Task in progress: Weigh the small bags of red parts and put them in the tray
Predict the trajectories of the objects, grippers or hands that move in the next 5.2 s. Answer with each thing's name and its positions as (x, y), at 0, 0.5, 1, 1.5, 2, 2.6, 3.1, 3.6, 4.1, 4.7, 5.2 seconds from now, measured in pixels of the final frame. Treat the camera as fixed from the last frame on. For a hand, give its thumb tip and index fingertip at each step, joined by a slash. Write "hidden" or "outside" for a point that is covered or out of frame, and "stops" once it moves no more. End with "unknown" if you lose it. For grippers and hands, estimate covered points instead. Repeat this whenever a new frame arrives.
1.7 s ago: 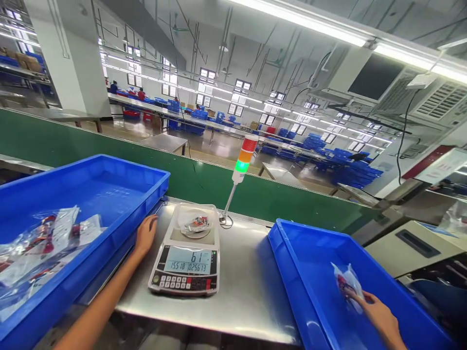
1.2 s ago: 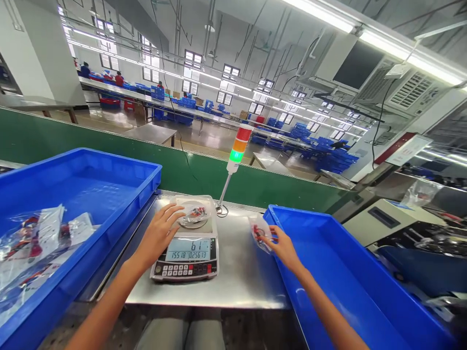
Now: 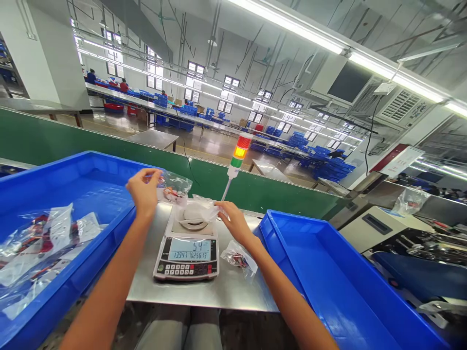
small clear bag of red parts: (174, 188) (110, 211) stops
small clear bag of red parts: (200, 211) (194, 214) (194, 214) (195, 215) (131, 185) (67, 219) stops
small clear bag of red parts: (239, 259) (239, 259) (256, 266) (262, 266) (193, 213) (196, 216) stops
left hand: (159, 171)/(160, 173) (139, 196)/(136, 190) (186, 220)/(187, 213) (187, 219)/(188, 220) (114, 165)/(113, 166) (161, 211)/(164, 209) (166, 212)/(167, 204) (167, 211)/(168, 204) (170, 209)/(169, 203) (167, 209)/(167, 203) (172, 209)/(169, 203)
right hand: (218, 212)/(213, 206) (237, 230)/(235, 225) (254, 264)/(257, 258) (264, 268)/(264, 262) (208, 215)/(196, 208) (239, 229)/(242, 222) (242, 225)/(245, 220) stops

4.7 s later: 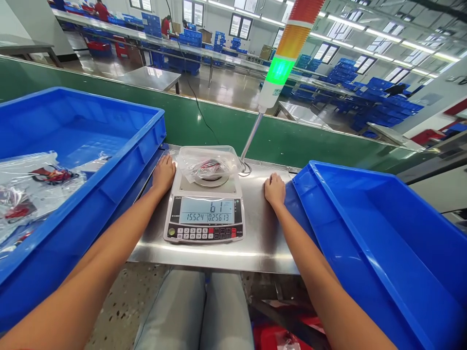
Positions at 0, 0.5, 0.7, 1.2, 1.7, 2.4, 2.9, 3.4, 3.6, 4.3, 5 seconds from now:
right hand: (269, 180)/(270, 175) (269, 180)/(270, 175) (269, 180)/(269, 175) (269, 180)/(270, 175) (269, 180)/(271, 175) (270, 181)/(269, 176) (270, 181)/(268, 178) (270, 181)/(268, 178) (270, 181)/(268, 178) (270, 181)/(267, 178) (183, 183)/(181, 177)

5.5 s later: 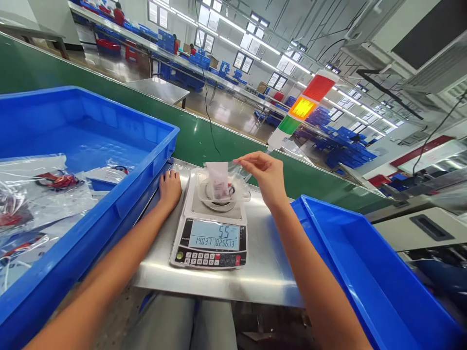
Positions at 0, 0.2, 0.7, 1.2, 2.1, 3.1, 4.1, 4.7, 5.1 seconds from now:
right hand: (244, 156)/(245, 158) (246, 161)/(245, 161) (261, 202)/(260, 198) (257, 210)/(258, 204) stops

